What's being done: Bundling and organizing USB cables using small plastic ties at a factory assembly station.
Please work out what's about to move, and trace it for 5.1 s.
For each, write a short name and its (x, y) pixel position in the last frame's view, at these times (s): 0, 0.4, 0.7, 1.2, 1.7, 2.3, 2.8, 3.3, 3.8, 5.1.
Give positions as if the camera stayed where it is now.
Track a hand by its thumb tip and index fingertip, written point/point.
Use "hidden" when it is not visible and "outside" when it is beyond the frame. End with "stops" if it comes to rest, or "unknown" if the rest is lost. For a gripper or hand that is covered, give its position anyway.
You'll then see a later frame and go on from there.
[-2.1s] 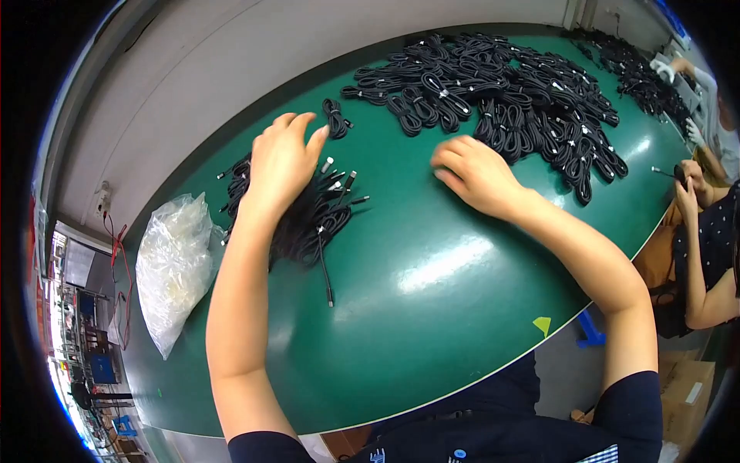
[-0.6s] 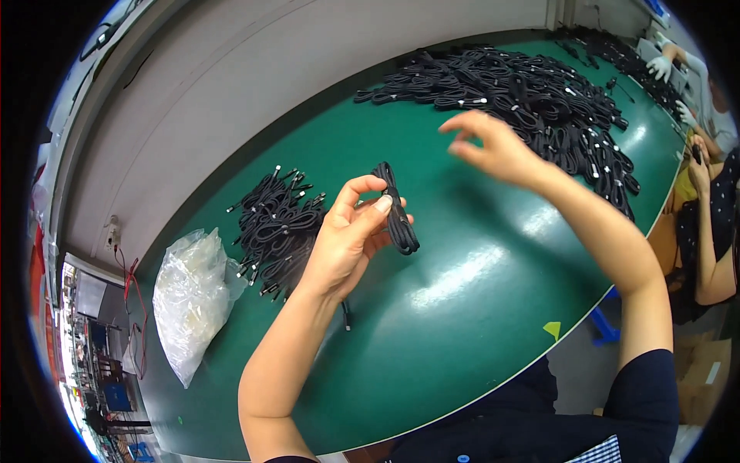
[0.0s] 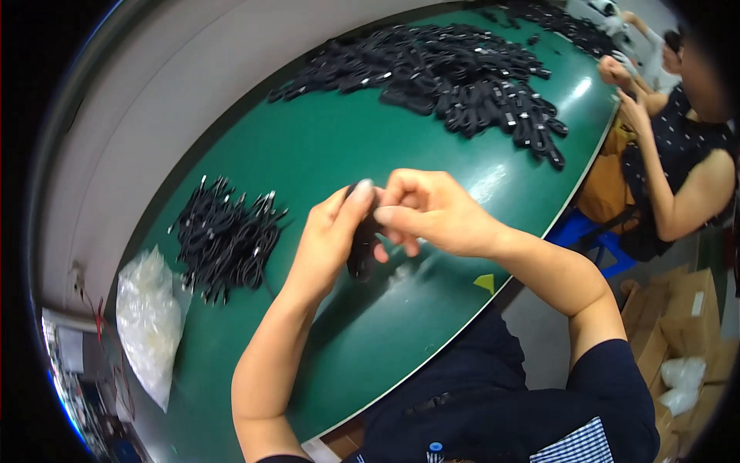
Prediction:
coiled black USB cable: (363, 235) (391, 271) (386, 277) (384, 297) (381, 254) (378, 241) (398, 255) (399, 243) (382, 294) (238, 231)
left hand: (367, 184)/(388, 205) (394, 225)/(404, 235) (401, 207)/(409, 229) (423, 233)/(427, 263) (355, 199)/(384, 214) (393, 226)/(387, 208) (384, 217)/(404, 216) (384, 210)/(408, 207) (377, 217)/(402, 240) (232, 221)/(222, 205)
right hand: (380, 212)/(390, 218) (419, 199)/(424, 209) (406, 220)/(412, 228) (416, 205)/(421, 215) (390, 263)/(382, 249) (401, 197)/(396, 190) (412, 207)/(399, 178) (408, 227)/(412, 202) (383, 282)/(391, 267) (544, 153)/(540, 137)

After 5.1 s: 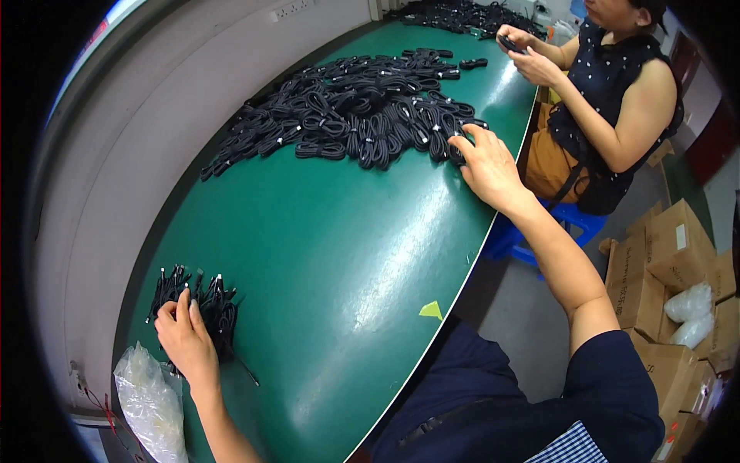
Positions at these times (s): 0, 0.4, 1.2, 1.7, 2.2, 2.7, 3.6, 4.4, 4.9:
coiled black USB cable: (199, 315) (205, 322) (223, 340) stops
coiled black USB cable: (465, 148) (413, 155) (340, 286) (354, 316) (317, 284) (340, 306) (329, 291) (342, 330) (361, 349)
left hand: (193, 307)/(181, 293) (260, 287)/(256, 263) (318, 234)/(340, 236) (371, 260)/(377, 282) (296, 227)/(312, 234) (340, 244)/(358, 245) (274, 250)/(326, 246) (354, 311)/(365, 315) (383, 342)/(388, 349)
right hand: (467, 158)/(457, 143) (434, 145)/(425, 140) (349, 272)/(359, 251) (379, 246)/(379, 244) (355, 298)/(329, 289) (363, 345)/(350, 346) (321, 295)/(334, 273) (372, 279)/(374, 271) (394, 331)/(394, 317)

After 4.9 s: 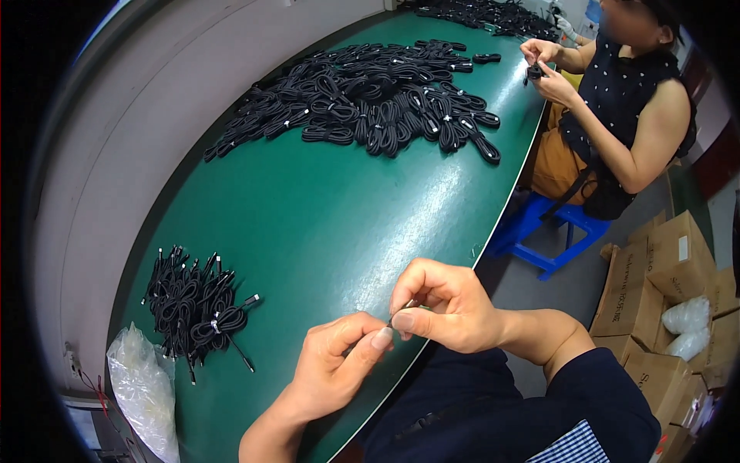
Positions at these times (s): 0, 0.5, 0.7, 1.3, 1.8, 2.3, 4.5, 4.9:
coiled black USB cable: (361, 341) (226, 310) (210, 305) hidden hidden hidden hidden hidden
coiled black USB cable: hidden hidden hidden (462, 138) (415, 150) (350, 210) (343, 275) (337, 277)
left hand: (384, 335)/(388, 343) (238, 297)/(230, 286) (224, 301)/(200, 277) (330, 304)/(322, 282) (356, 303)/(353, 282) (307, 236)/(311, 222) (317, 256)/(316, 267) (318, 256)/(320, 241)
right hand: (396, 324)/(397, 309) (413, 139)/(422, 132) (425, 130)/(439, 118) (445, 114)/(453, 115) (432, 143)/(410, 134) (361, 216)/(362, 202) (333, 235)/(337, 236) (333, 242)/(341, 241)

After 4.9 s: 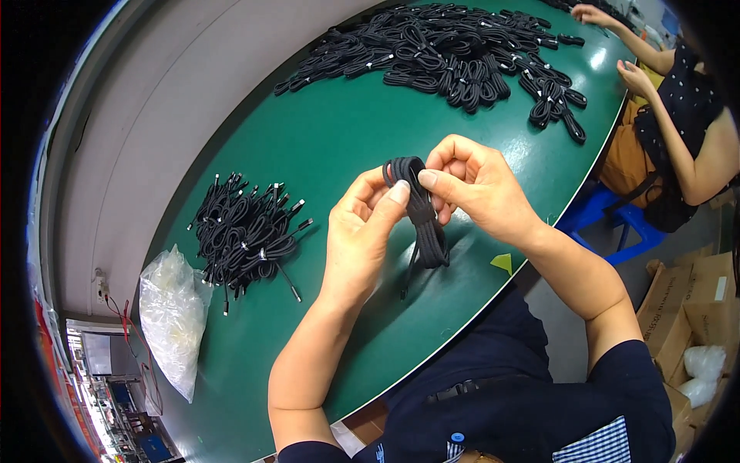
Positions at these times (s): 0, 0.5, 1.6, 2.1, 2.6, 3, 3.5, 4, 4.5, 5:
coiled black USB cable: (421, 212) (413, 213) (414, 254) (417, 262) (366, 253) (260, 229) hidden hidden hidden hidden
coiled black USB cable: hidden hidden hidden hidden hidden (456, 66) (382, 150) (421, 217) (435, 222) (399, 202)
left hand: (408, 186)/(408, 173) (405, 182)/(414, 181) (422, 204)/(433, 215) (447, 247)/(445, 267) (399, 236)/(394, 237) (265, 203)/(247, 181) (341, 171)/(336, 143) (421, 223)/(423, 235) (441, 208)/(451, 222) (382, 166)/(409, 174)
right hand: (423, 175)/(430, 177) (422, 174)/(427, 176) (430, 247)/(429, 239) (469, 218)/(471, 218) (422, 199)/(424, 198) (436, 56)/(445, 54) (404, 125)/(405, 116) (436, 191)/(440, 182) (443, 170)/(450, 173) (437, 161)/(433, 149)

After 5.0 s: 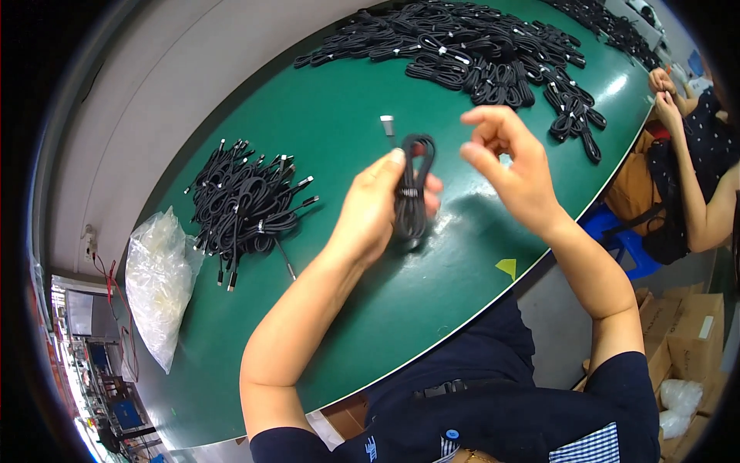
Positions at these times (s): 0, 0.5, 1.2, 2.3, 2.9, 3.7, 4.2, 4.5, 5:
coiled black USB cable: (413, 191) (418, 214) hidden (426, 205) (416, 238) (250, 182) hidden hidden hidden
coiled black USB cable: hidden hidden hidden hidden hidden (499, 99) (459, 135) (450, 193) (449, 192)
left hand: (402, 152)/(427, 164) (420, 185)/(434, 180) (421, 180)/(421, 187) (416, 161)/(422, 176) (445, 209)/(448, 233) (271, 153)/(263, 149) (385, 165)/(383, 134) (438, 163)/(447, 164) (439, 160)/(443, 159)
right hand: (459, 155)/(457, 142) (442, 245)/(422, 244) (428, 190)/(434, 177) (426, 186)/(433, 181) (464, 183)/(464, 187) (504, 112)/(494, 96) (476, 104)/(466, 101) (449, 147)/(443, 140) (451, 161)/(457, 143)

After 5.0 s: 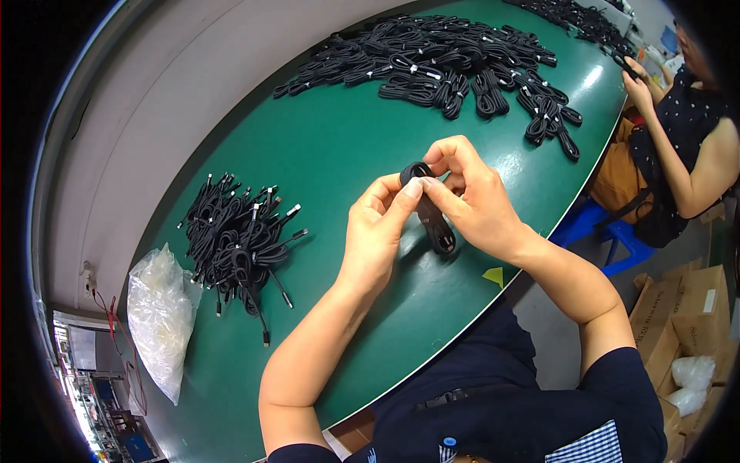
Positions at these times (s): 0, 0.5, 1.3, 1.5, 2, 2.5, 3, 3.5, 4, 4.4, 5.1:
coiled black USB cable: (429, 210) (426, 222) (408, 249) (407, 256) (405, 251) (404, 259) (386, 248) (421, 284) (396, 249) (391, 278) (397, 284)
left hand: (416, 181)/(420, 178) (394, 175)/(421, 180) (416, 181)/(428, 205) (416, 185)/(428, 211) (418, 191)/(432, 215) (439, 223)/(441, 243) (390, 185)/(404, 195) (436, 230)/(453, 224) (365, 200)/(406, 194) (387, 205)/(407, 231) (418, 278)/(419, 280)
right hand: (428, 180)/(432, 161) (425, 212)/(420, 177) (421, 221)/(427, 212) (417, 224)/(422, 213) (432, 207)/(440, 200) (450, 192)/(443, 189) (421, 260)/(397, 261) (439, 314)/(422, 311) (409, 267)/(415, 250) (398, 259)/(399, 248) (430, 256)/(429, 252)

